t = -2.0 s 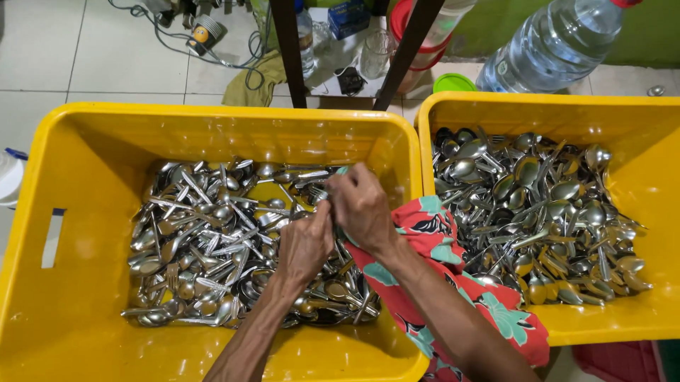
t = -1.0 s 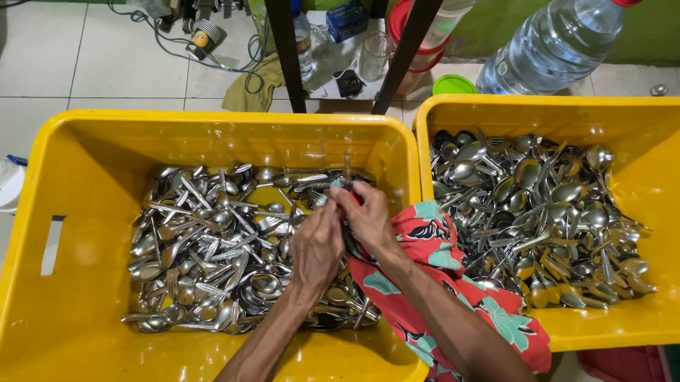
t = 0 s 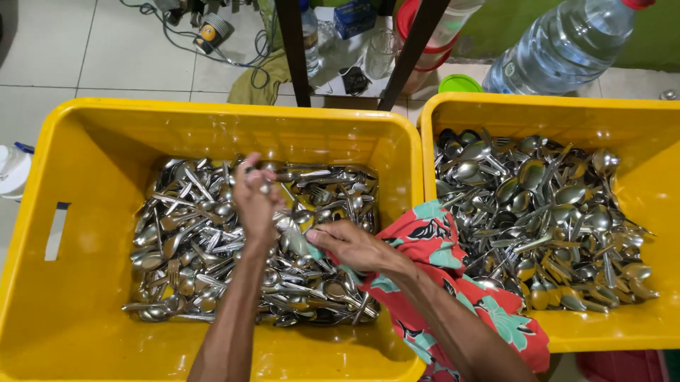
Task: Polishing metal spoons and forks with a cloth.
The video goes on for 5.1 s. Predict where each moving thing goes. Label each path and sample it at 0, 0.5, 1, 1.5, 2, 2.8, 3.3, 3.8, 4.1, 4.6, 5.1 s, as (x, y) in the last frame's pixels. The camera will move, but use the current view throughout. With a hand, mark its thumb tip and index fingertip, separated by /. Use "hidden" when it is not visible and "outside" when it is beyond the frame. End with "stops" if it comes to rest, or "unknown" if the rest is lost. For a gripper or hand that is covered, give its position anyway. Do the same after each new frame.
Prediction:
metal spoon: (285, 212) (320, 207) (327, 254) (339, 249) (283, 209) (318, 224) (340, 239) (297, 212) (273, 175) (341, 196) (336, 200)
left hand: (250, 170)/(253, 155) (335, 189)/(323, 179) (305, 183)/(331, 188) (310, 187)/(340, 190) (244, 168)/(269, 166) (278, 174)/(299, 175) (309, 183)/(319, 185) (258, 167)/(272, 165) (280, 186)/(298, 181) (328, 201)/(347, 217) (327, 204)/(339, 211)
right hand: (316, 235)/(319, 254) (335, 194)/(332, 179) (321, 206)/(315, 207) (329, 194)/(325, 197) (319, 243)/(315, 247) (345, 203)/(343, 198) (331, 219)/(324, 220) (327, 227)/(323, 242) (330, 222)/(318, 223) (353, 171)/(357, 179) (379, 162)/(378, 166)

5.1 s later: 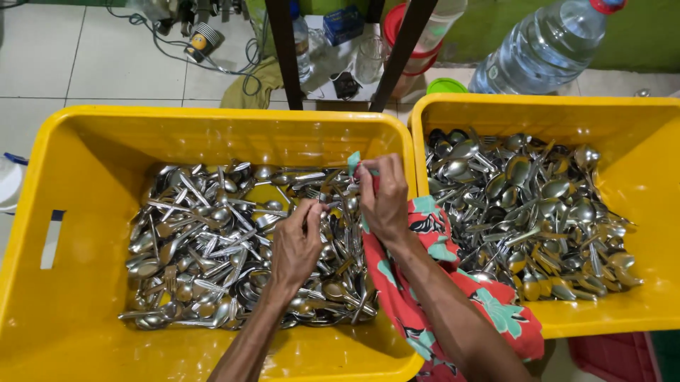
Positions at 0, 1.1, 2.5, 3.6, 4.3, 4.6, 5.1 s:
red and teal floral cloth: (444, 276) (427, 278) (410, 287) outside (576, 366) (570, 240) (462, 269)
metal spoon: (323, 204) (365, 170) hidden hidden hidden hidden hidden
left hand: (314, 208)/(327, 214) (371, 252)/(363, 261) (341, 233)/(350, 249) unknown
right hand: (364, 165)/(363, 169) (364, 171)/(353, 180) (379, 182)/(368, 204) outside/(674, 305) (621, 373)/(619, 316) (606, 185)/(607, 193) (384, 147)/(371, 150)

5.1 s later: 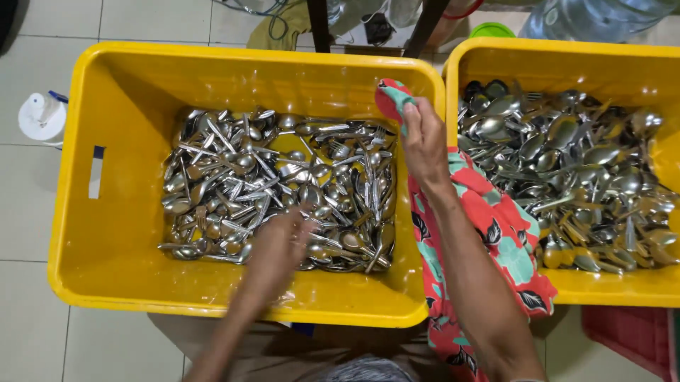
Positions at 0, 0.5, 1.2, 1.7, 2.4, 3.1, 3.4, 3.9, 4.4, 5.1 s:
red and teal floral cloth: (483, 239) (485, 224) (490, 232) (485, 232) (479, 236) (477, 232) (481, 235) (490, 236) stops
metal spoon: hidden hidden hidden (323, 151) (334, 161) (317, 154) (365, 104) (378, 108) (372, 107) (270, 129)
left hand: (316, 227)/(315, 211) (301, 152)/(291, 157) (269, 120)/(271, 117) (295, 125)/(298, 133) (320, 135)/(322, 140) (286, 127)/(291, 130) (382, 190)/(375, 190) (405, 210)/(403, 212) (360, 165)/(367, 170) (271, 135)/(291, 136)
right hand: (413, 104)/(398, 107) (384, 111)/(387, 96) (379, 124)/(374, 117) (371, 131)/(369, 133) (338, 173)/(336, 171) (338, 170)/(338, 180) (365, 125)/(361, 140) (378, 117)/(371, 132) (372, 126)/(365, 136) (357, 152)/(348, 155)

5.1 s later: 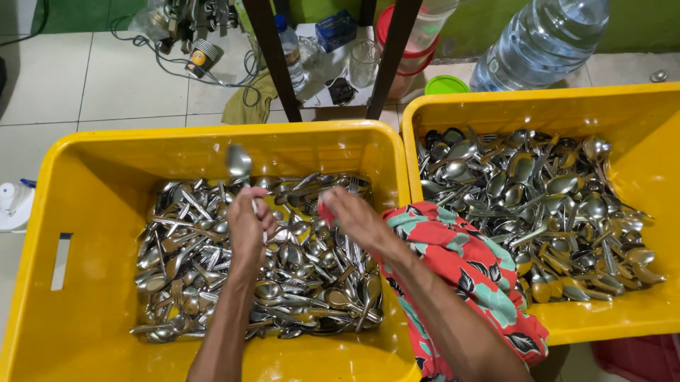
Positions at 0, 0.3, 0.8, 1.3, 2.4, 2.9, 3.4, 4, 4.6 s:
red and teal floral cloth: (465, 274) (457, 273) (456, 270) (457, 269) (458, 268) (463, 264) (458, 268) (456, 266) (446, 260)
metal spoon: (248, 189) (301, 195) (318, 203) (320, 201) (310, 208) (323, 199) (312, 194) (321, 202) (321, 194)
left hand: (249, 194)/(269, 193) (290, 203)/(309, 213) (311, 212)/(327, 227) (305, 212)/(324, 227) (312, 218)/(323, 218) (310, 217)/(322, 223) (302, 212)/(315, 221) (314, 213)/(327, 223) (318, 214)/(331, 222)
right hand: (330, 204)/(323, 206) (347, 186)/(345, 170) (332, 181)/(331, 185) (328, 182)/(330, 188) (318, 195)/(313, 194) (332, 176)/(327, 176) (346, 164)/(344, 162) (336, 168)/(337, 173) (341, 184)/(331, 174)

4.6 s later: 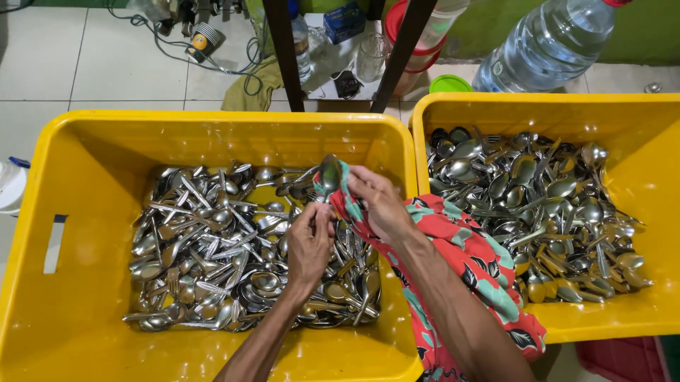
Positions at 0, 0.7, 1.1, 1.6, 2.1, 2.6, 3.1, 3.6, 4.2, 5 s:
red and teal floral cloth: (452, 260) (460, 268) (464, 271) (459, 272) stops
metal spoon: (326, 191) (367, 177) (372, 176) (327, 223) (323, 229) (311, 218) (314, 216) (308, 210) (293, 193) (307, 178)
left hand: (322, 211)/(336, 219) (368, 241)/(371, 239) (378, 243)/(376, 249) (307, 199)/(327, 204) (290, 193)/(306, 211) (293, 195)/(317, 193) (298, 196)/(322, 198) (293, 190)/(316, 206) (278, 178)/(307, 178) (313, 195)/(329, 188)
right hand: (348, 181)/(337, 171) (368, 160)/(360, 168) (373, 157)/(366, 167) (322, 211)/(318, 214) (351, 200)/(350, 216) (341, 222)/(327, 219) (322, 224)/(321, 233) (315, 213)/(316, 235) (319, 208)/(319, 235) (319, 198)/(322, 225)

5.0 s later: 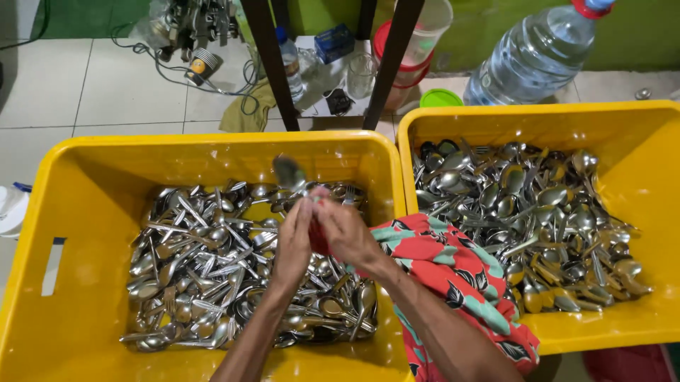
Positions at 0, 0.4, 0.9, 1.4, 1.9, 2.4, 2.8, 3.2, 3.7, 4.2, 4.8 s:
metal spoon: (301, 188) (286, 198) (250, 203) (280, 204) (310, 205) (319, 215) (327, 209) (333, 209) (299, 232) (304, 238) (286, 232)
left hand: (306, 204)/(323, 197) (290, 197)/(309, 199) (249, 201)/(272, 215) (307, 218)/(297, 229) (304, 222)/(318, 218) (306, 221)/(321, 215) (316, 228)/(328, 221) (323, 226)/(326, 210) (274, 202)/(301, 198) (278, 209)/(298, 209) (247, 199)/(266, 199)
right hand: (312, 207)/(316, 233) (302, 217)/(316, 240) (319, 210)/(317, 211) (321, 216)/(324, 196) (328, 190)/(324, 176) (347, 170)/(342, 173) (337, 178)/(336, 181) (333, 192)/(335, 196) (323, 224)/(315, 239) (312, 241)/(301, 244) (307, 244)/(309, 256)

